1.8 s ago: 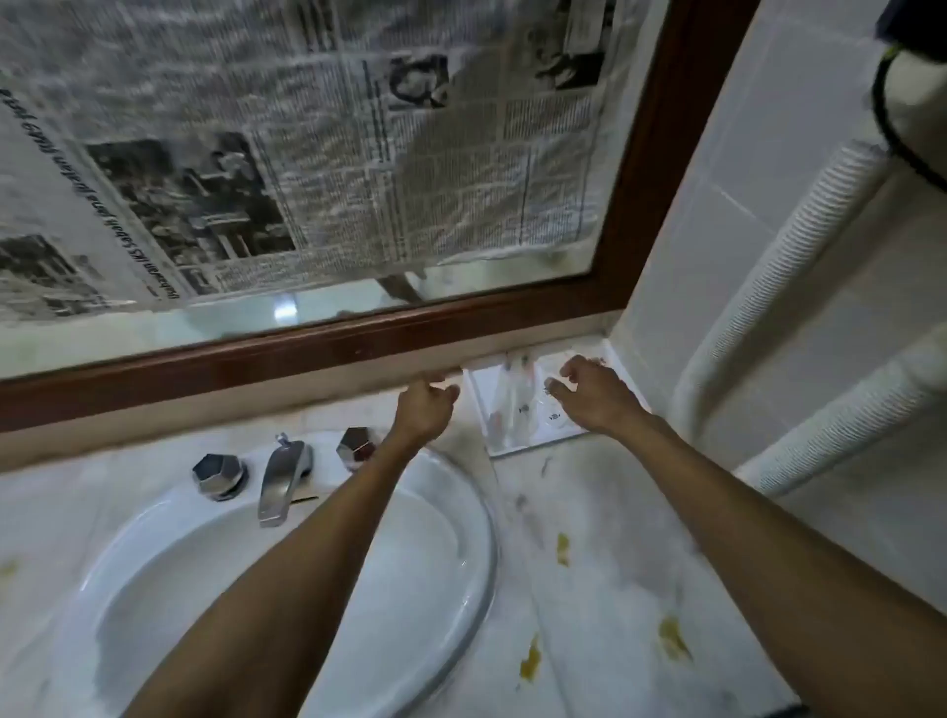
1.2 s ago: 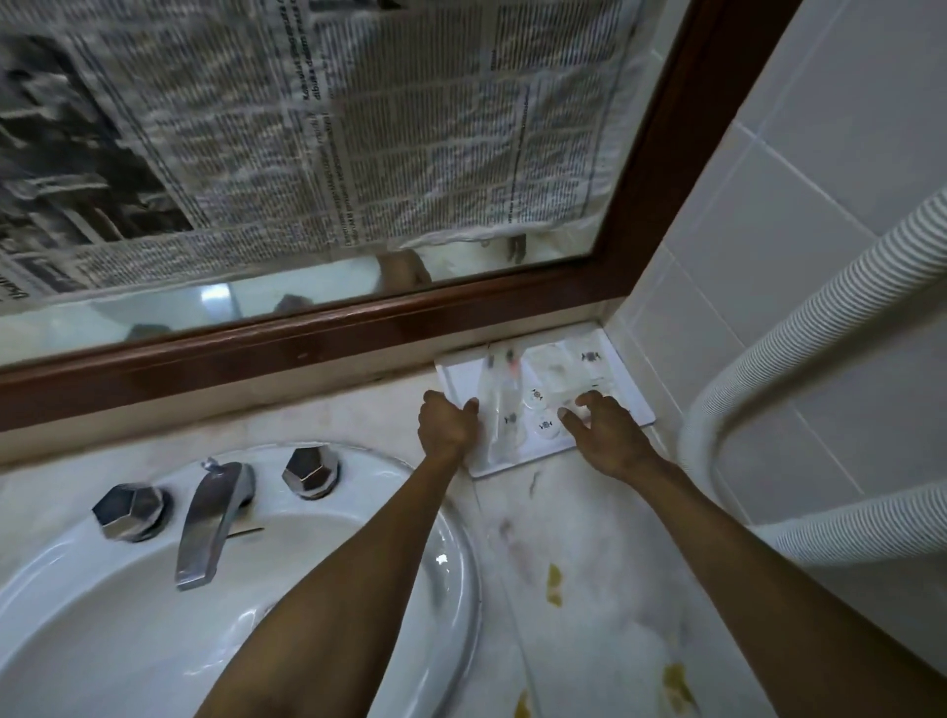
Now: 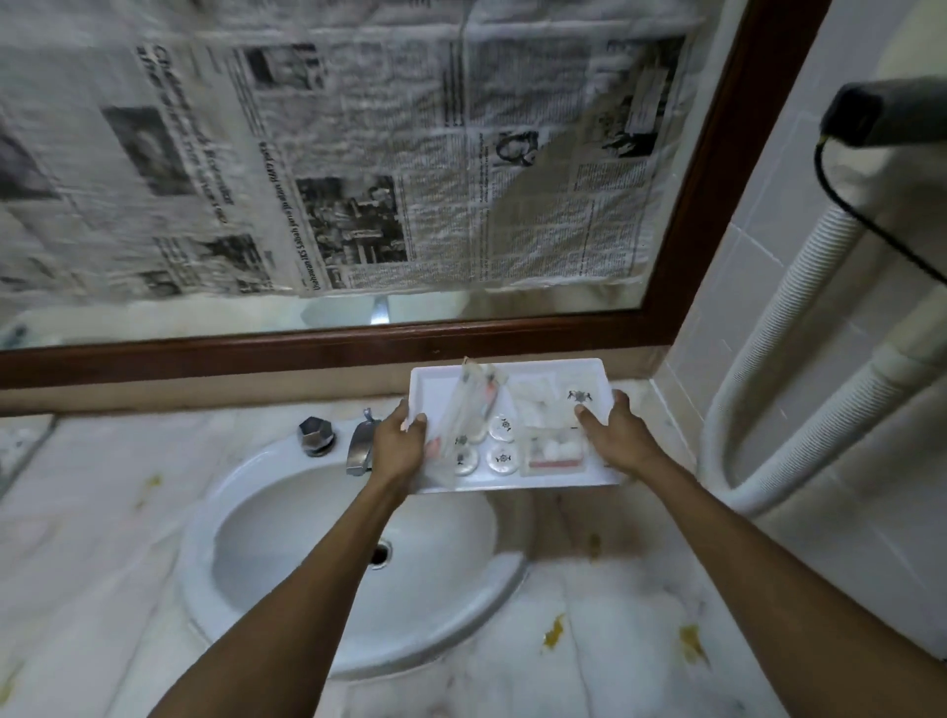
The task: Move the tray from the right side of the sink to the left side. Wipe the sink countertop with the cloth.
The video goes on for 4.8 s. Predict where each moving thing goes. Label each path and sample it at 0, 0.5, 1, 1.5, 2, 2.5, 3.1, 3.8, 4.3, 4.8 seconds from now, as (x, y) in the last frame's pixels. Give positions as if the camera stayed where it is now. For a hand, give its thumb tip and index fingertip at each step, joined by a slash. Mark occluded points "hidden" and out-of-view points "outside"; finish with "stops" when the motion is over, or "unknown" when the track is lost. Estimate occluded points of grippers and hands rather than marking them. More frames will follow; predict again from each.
white tray of toiletries: (512, 423) (299, 423) outside outside outside outside outside outside stops
left hand: (418, 417)/(424, 402) (192, 444)/(183, 430) outside outside outside outside outside outside outside outside
right hand: (578, 407)/(610, 393) (366, 376)/(396, 369) outside outside outside outside outside outside outside outside

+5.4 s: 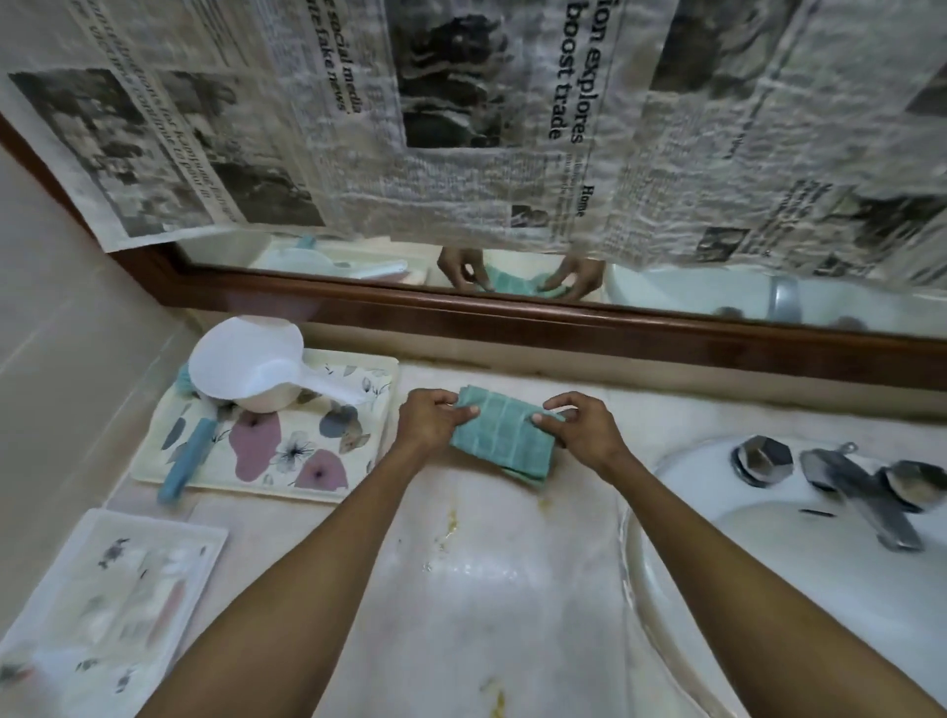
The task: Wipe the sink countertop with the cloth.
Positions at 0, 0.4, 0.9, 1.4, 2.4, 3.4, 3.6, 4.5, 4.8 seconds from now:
folded teal cloth: (503, 432) (507, 428) (493, 406) (503, 441) (478, 400) (568, 534) (571, 461) (448, 566) (451, 532)
left hand: (483, 411)/(460, 406) (557, 441)/(519, 407) (538, 413)/(513, 384) (542, 454)/(530, 424) (516, 403)/(483, 382) (598, 577)/(602, 527) (603, 491)/(598, 452) (492, 625)/(480, 551) (484, 554)/(460, 498)
right hand: (529, 416)/(545, 414) (646, 441)/(669, 422) (657, 441)/(673, 426) (658, 443)/(675, 430) (660, 442)/(674, 429) (665, 446)/(672, 432) (663, 446)/(671, 431) (543, 484)/(555, 459) (537, 507)/(553, 476)

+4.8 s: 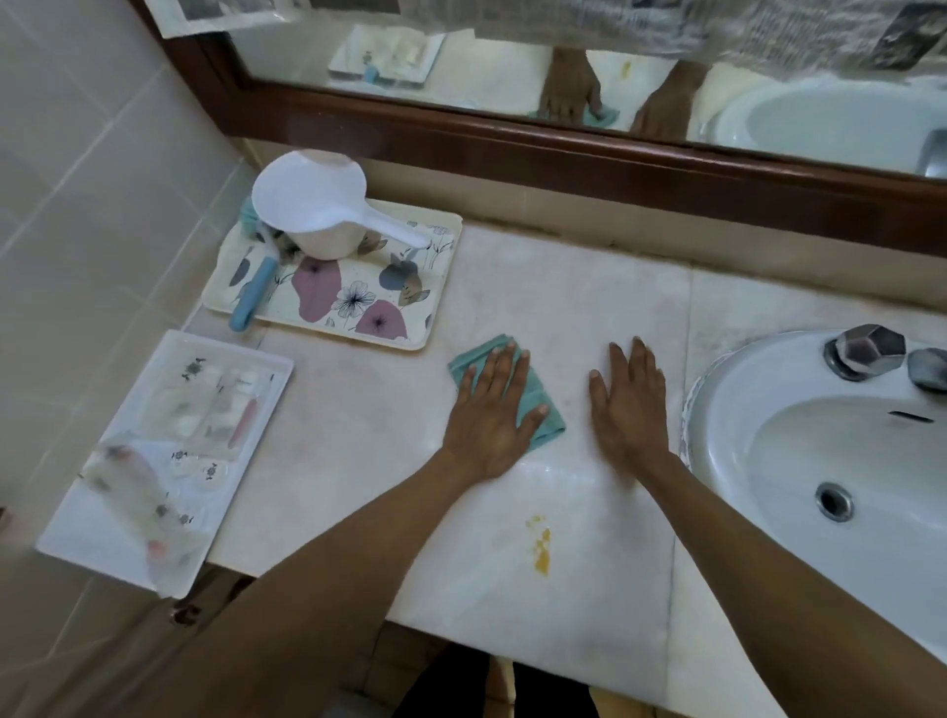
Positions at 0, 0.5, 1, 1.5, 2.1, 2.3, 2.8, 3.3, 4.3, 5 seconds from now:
folded teal cloth: (505, 392) (438, 410) (419, 440) (381, 535) (396, 500) (511, 511) (471, 507) (483, 490) (634, 563) (683, 582)
left hand: (539, 410)/(519, 358) (465, 430)/(460, 378) (454, 455)/(436, 402) (414, 557)/(400, 494) (444, 510)/(426, 464) (557, 540)/(545, 487) (523, 530)/(498, 482) (533, 513)/(512, 466) (652, 604)/(663, 540) (725, 614)/(703, 549)
right hand: (599, 374)/(618, 347) (586, 396)/(614, 369) (570, 419)/(595, 393) (590, 474)/(603, 442) (629, 523)/(629, 496) (636, 533)/(638, 508) (638, 549)/(646, 510) (745, 546)/(742, 513) (819, 588)/(799, 592) outside/(909, 635)

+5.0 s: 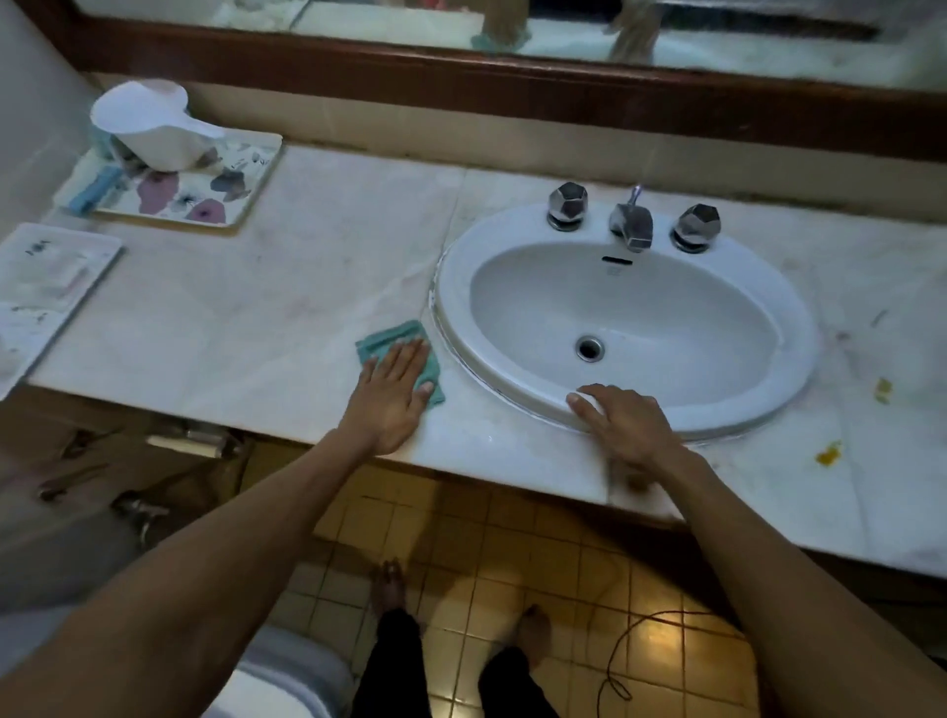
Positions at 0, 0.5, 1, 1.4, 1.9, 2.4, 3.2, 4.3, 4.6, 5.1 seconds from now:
folded teal cloth: (400, 361) (458, 418) (526, 462) (659, 488) (807, 508) (846, 459) (927, 523) outside outside (871, 402)
left hand: (428, 381)/(423, 343) (485, 436)/(479, 392) (558, 478)/(540, 426) (720, 519)/(675, 464) (857, 545)/(824, 488) (899, 478)/(853, 434) outside outside outside (907, 423)/(879, 380)
right hand: (575, 394)/(576, 396) (610, 424)/(612, 402) (692, 487)/(693, 440) (879, 502)/(885, 469) (914, 517)/(922, 475) outside outside outside outside outside

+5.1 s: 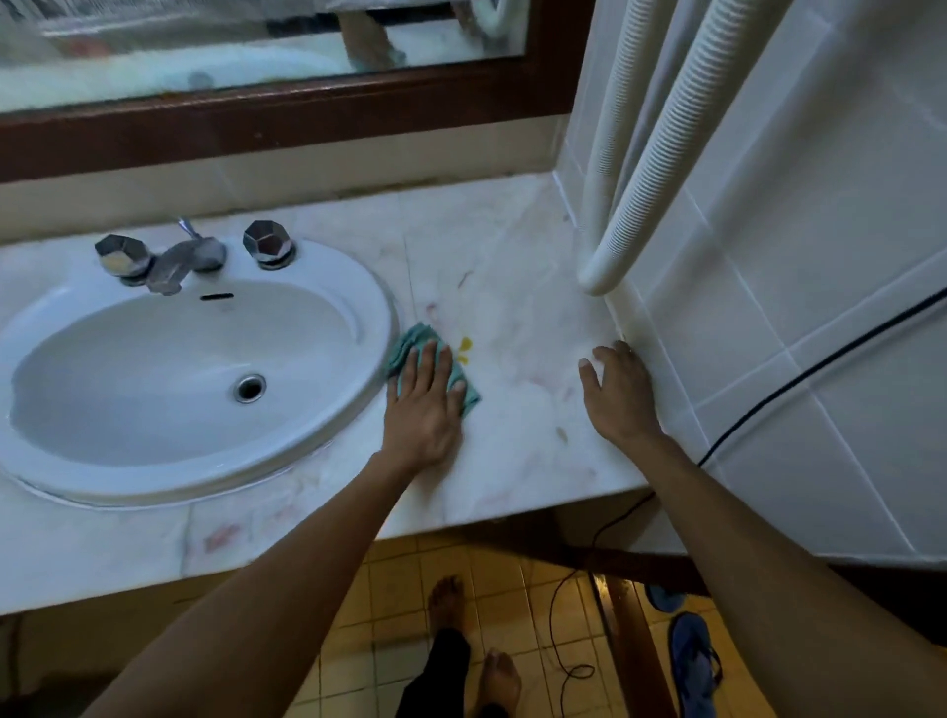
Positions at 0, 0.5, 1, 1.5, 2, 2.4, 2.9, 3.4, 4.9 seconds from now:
folded teal cloth: (431, 370) (494, 394) (503, 376) (465, 321) (433, 262) (412, 210) (488, 196) (522, 192) (391, 440)
left hand: (455, 381)/(442, 345) (501, 422)/(521, 386) (518, 401)/(531, 361) (486, 335)/(485, 300) (454, 268)/(442, 237) (435, 203)/(417, 185) (506, 197)/(504, 173) (536, 197)/(541, 173) (406, 476)/(413, 425)
right hand: (586, 364)/(595, 363) (599, 353)/(603, 352) (598, 356)/(606, 355) (546, 324)/(560, 312) (511, 273)/(528, 263) (509, 242)/(528, 236) (521, 242)/(549, 226) (531, 243)/(562, 228) (470, 403)/(490, 381)

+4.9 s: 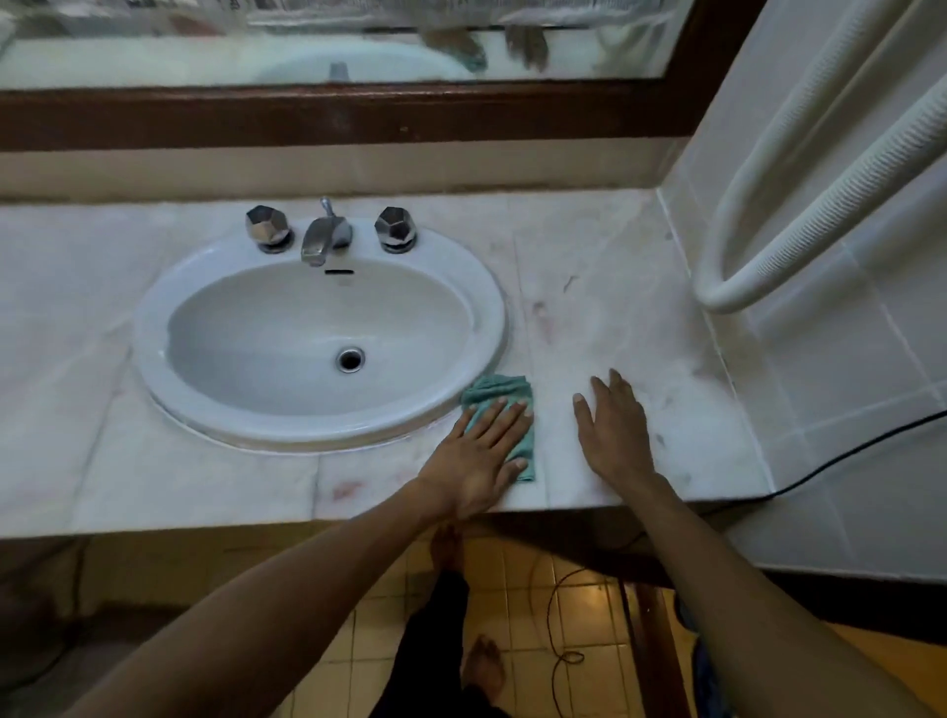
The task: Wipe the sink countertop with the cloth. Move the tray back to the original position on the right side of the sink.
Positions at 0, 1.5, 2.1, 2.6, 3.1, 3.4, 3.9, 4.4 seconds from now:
folded teal cloth: (497, 423) (52, 441) (49, 305) (33, 281) (24, 283) stops
left hand: (521, 457)/(527, 412) (49, 459)/(61, 415) (39, 316)/(55, 284) outside/(45, 281) outside outside outside outside
right hand: (582, 398)/(596, 381) (115, 363)/(143, 330) (98, 281)/(123, 252) (76, 270)/(111, 261) outside outside outside outside

